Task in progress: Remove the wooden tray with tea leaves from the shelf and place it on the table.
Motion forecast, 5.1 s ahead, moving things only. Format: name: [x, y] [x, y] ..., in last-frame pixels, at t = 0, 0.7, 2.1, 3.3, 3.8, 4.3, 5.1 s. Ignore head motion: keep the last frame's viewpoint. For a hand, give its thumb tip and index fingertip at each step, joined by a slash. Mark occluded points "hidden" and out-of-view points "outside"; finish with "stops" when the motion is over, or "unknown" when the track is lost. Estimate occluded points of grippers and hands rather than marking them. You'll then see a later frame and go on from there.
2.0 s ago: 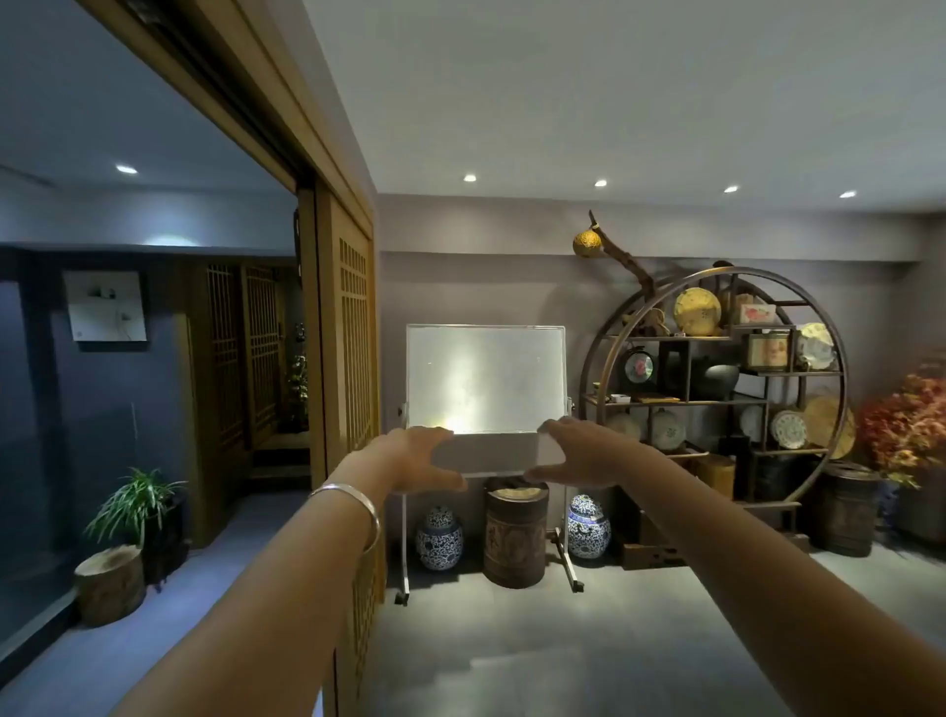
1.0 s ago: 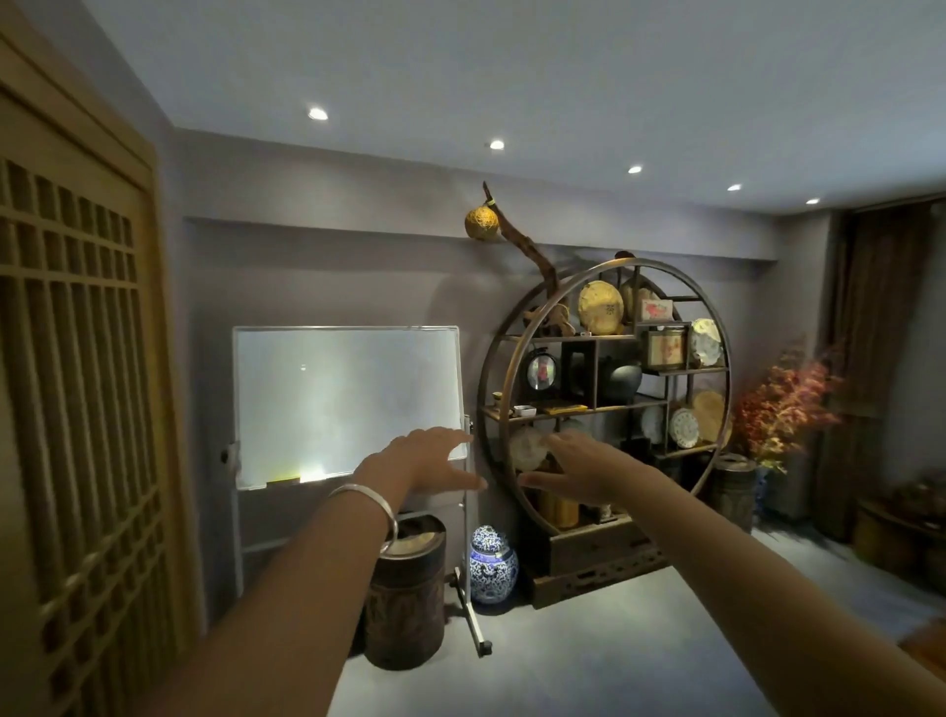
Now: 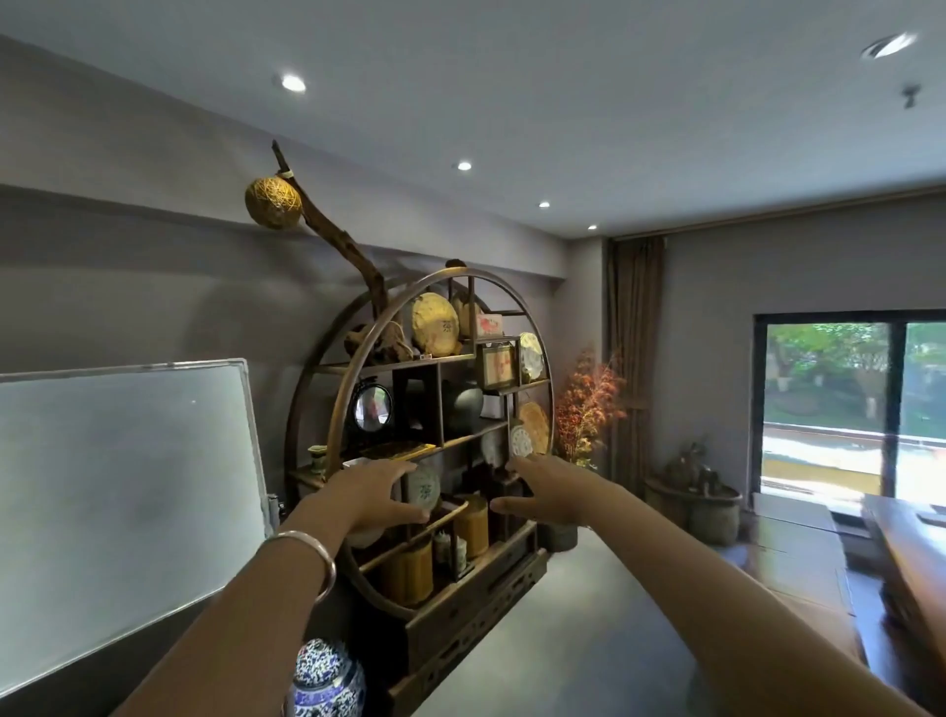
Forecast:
pile of dried tea leaves: hidden hidden [406, 435] [408, 439] [410, 440] [412, 442] [419, 451]
left hand: [427, 513]/[416, 461] [435, 413]/[427, 392] [400, 455]/[393, 449] [399, 467]/[397, 460] [403, 461]/[399, 461] [394, 459]/[395, 461] [394, 461]/[402, 463]
right hand: [489, 505]/[507, 469] [471, 404]/[478, 388] [439, 449]/[436, 444] [436, 452]/[435, 446] [438, 444]/[434, 446] stops

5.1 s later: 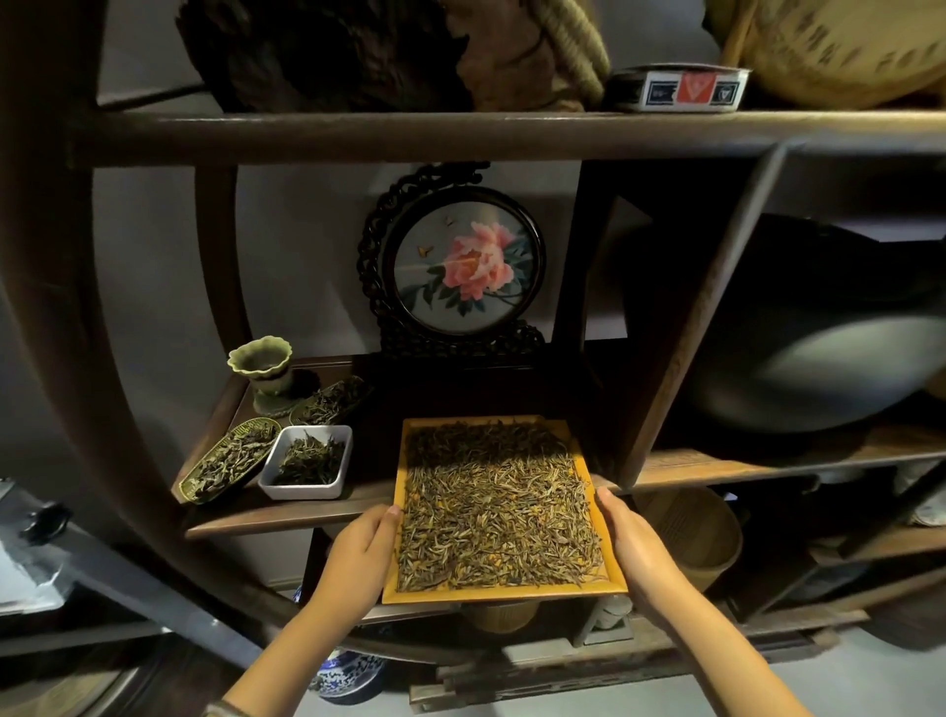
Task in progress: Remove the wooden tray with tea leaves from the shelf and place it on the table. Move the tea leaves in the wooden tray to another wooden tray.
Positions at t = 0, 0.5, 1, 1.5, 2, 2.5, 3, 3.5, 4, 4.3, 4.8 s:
square wooden tray with notched corner: [498, 507] [490, 526] [521, 701] hidden hidden hidden hidden hidden hidden hidden hidden
pile of dried tea leaves: [497, 506] [489, 526] [521, 701] hidden hidden hidden hidden hidden hidden hidden hidden
left hand: [395, 508]/[415, 526] [386, 512]/[404, 532] [424, 582]/[429, 623] outside unknown
right hand: [598, 489]/[568, 504] [599, 522]/[565, 533] outside unknown

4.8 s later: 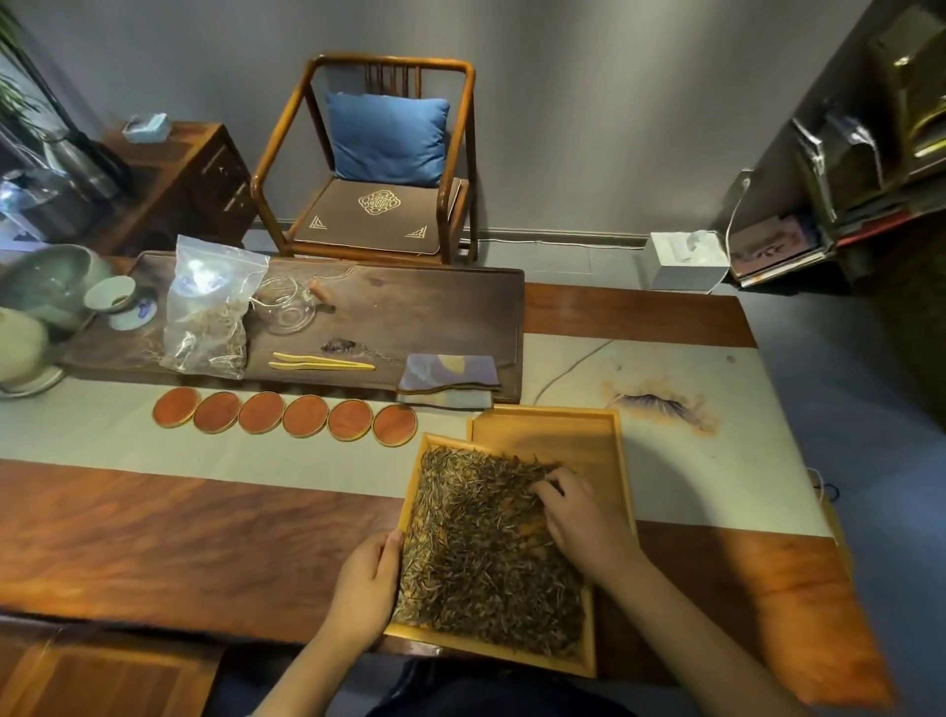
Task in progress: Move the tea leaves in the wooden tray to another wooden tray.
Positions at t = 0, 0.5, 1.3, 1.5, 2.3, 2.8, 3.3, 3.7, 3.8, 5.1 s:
pile of dried tea leaves: [491, 548] [482, 550] [478, 556] [478, 561] [471, 565] [471, 571] [474, 574] [478, 582] [479, 582] [485, 585]
right hand: [548, 506]/[529, 482] [575, 477]/[559, 464] [509, 520]/[492, 491] [536, 507]/[517, 481] [488, 538]/[478, 509] [543, 512]/[534, 491] [544, 481]/[541, 467] [444, 520]/[437, 474] [463, 514]/[453, 478] [432, 508]/[423, 467]

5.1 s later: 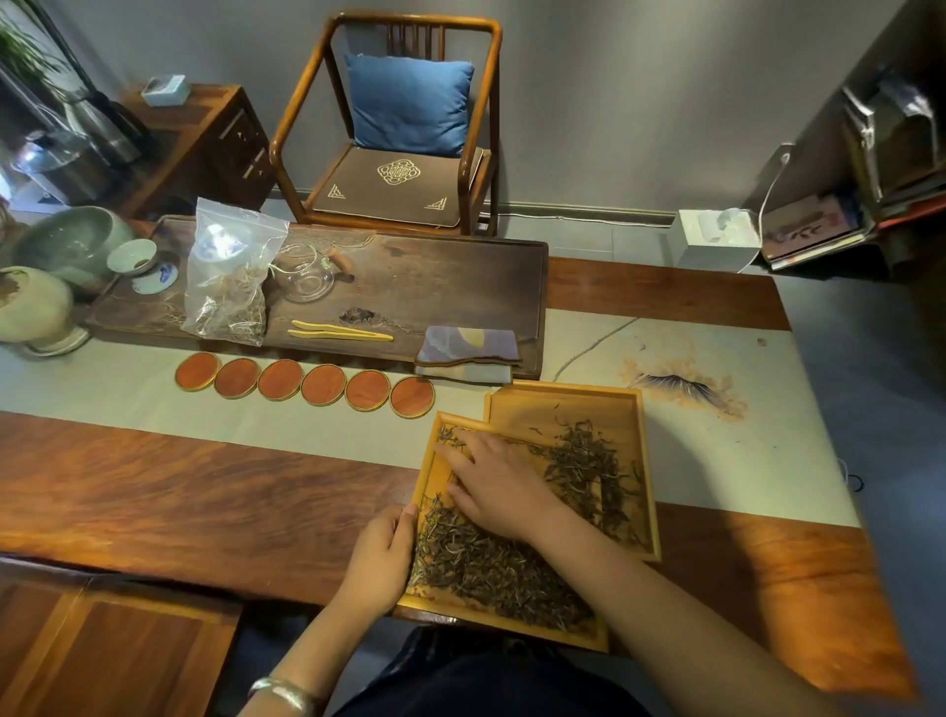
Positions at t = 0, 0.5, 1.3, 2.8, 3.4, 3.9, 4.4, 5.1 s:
pile of dried tea leaves: [500, 559] [499, 557] [501, 555] [608, 480] [587, 460] [572, 471] [578, 452] [573, 448]
right hand: [448, 480]/[440, 439] [550, 482]/[543, 467] [569, 471]/[570, 453] [467, 561]/[451, 525] [539, 489]/[533, 472] [572, 456]/[565, 446] [553, 505]/[557, 486] [566, 470]/[574, 445]

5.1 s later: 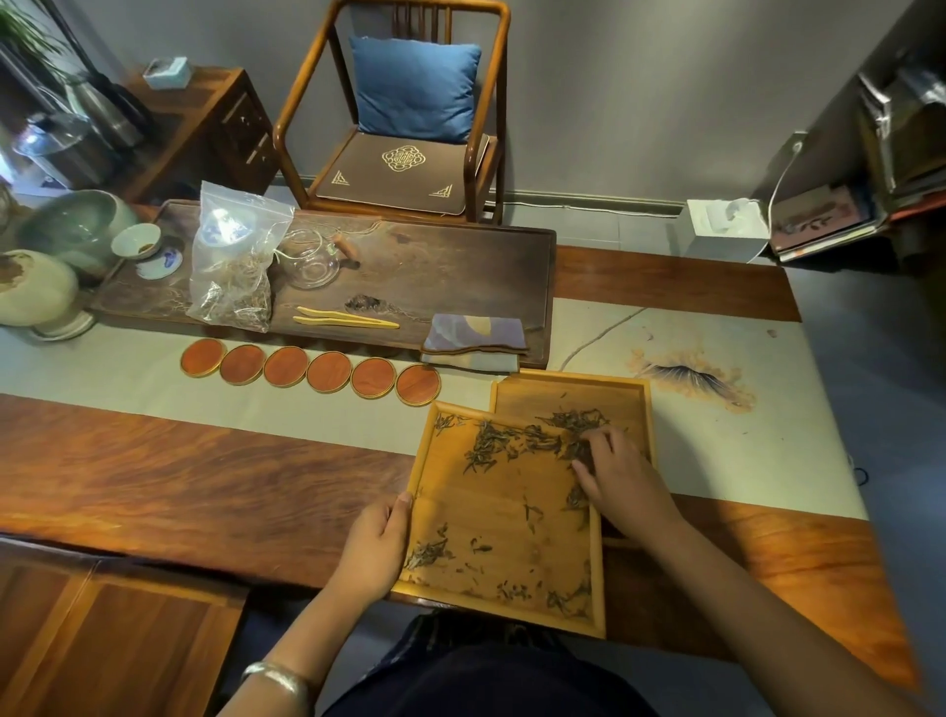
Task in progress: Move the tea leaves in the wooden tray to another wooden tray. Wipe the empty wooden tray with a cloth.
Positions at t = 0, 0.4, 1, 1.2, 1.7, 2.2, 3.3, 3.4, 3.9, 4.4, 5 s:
square wooden tray with notched corner: [504, 514] [505, 516] [508, 512] [500, 514] [502, 512] [496, 512] [495, 510] [494, 506] [514, 481] [499, 465] [514, 468]
pile of dried tea leaves: [582, 436] [583, 439] [611, 459] [603, 447] [584, 431] [598, 462] [604, 469] stops
folded blue-grey cloth: [473, 342] [473, 342] [473, 342] [473, 342] [473, 342] [473, 342] [473, 342] [473, 342] [473, 342] [471, 341] [484, 289]
left hand: [407, 488]/[408, 531] [404, 491]/[414, 531] [409, 489]/[418, 531] [401, 494]/[407, 537] [406, 491]/[406, 533] [398, 494]/[404, 535] [395, 493]/[399, 535] [395, 488]/[401, 532] [413, 458]/[426, 498] [409, 454]/[415, 486] [417, 447]/[431, 483]
right hand: [573, 459]/[582, 434] [601, 443]/[596, 433] [500, 479]/[492, 446] [535, 477]/[528, 450] [583, 458]/[581, 440] [603, 452]/[598, 445] [604, 445]/[596, 436] [607, 443]/[599, 436] [496, 351]/[498, 341] [450, 368]/[454, 338] [484, 297]/[482, 288]

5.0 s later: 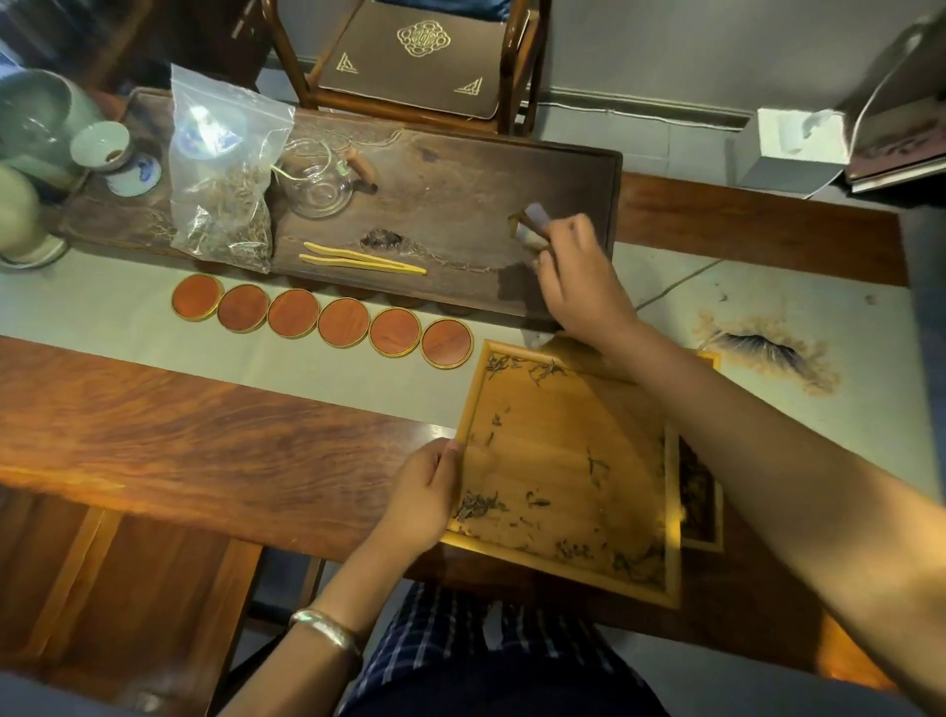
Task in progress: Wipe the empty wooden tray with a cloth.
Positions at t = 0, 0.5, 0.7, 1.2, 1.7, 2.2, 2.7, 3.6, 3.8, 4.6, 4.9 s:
square wooden tray with notched corner: [568, 466] [620, 474] [627, 481] [600, 478] [609, 476] [602, 480] [622, 490] [624, 484] [621, 484] [615, 475] [606, 479]
folded blue-grey cloth: [541, 237] [562, 390] [561, 390] [633, 411] [556, 393] [603, 415] [566, 422] [599, 428] [596, 438] [603, 455] [595, 506]
left hand: [454, 434]/[468, 474] [502, 439]/[516, 482] [507, 448]/[526, 486] [487, 452]/[514, 487] [493, 448]/[508, 494] [487, 458]/[508, 493] [501, 460]/[516, 503] [503, 451]/[522, 491] [500, 451]/[515, 495] [493, 447]/[522, 471] [491, 450]/[502, 494]
right hand: [542, 250]/[539, 236] [529, 374]/[531, 340] [535, 373]/[545, 337] [607, 396]/[616, 369] [525, 377]/[527, 345] [578, 399]/[580, 371] [539, 408]/[543, 375] [568, 419]/[560, 395] [549, 430]/[533, 407] [546, 472]/[519, 449] [537, 530]/[506, 512]

